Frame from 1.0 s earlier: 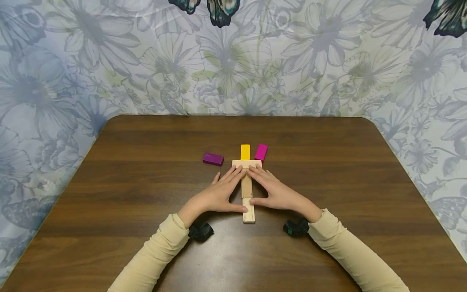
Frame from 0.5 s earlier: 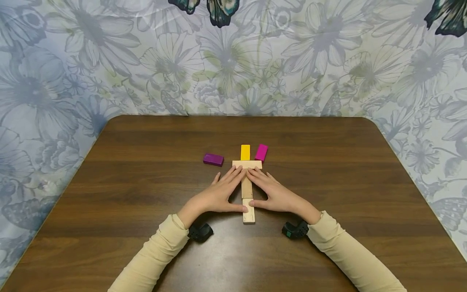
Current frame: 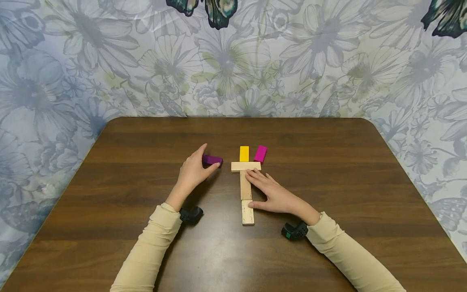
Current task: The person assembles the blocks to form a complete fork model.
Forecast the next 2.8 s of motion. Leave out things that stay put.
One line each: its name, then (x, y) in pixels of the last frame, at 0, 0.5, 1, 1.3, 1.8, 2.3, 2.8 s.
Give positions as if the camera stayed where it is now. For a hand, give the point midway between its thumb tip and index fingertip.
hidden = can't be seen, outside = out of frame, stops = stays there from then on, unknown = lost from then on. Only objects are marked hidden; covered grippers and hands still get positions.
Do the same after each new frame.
purple block: (212, 161) (213, 160) (209, 154) (221, 151) (229, 151) (230, 153) (231, 155)
left hand: (208, 154) (211, 154) (207, 152) (217, 150) (225, 150) (225, 152) (225, 154)

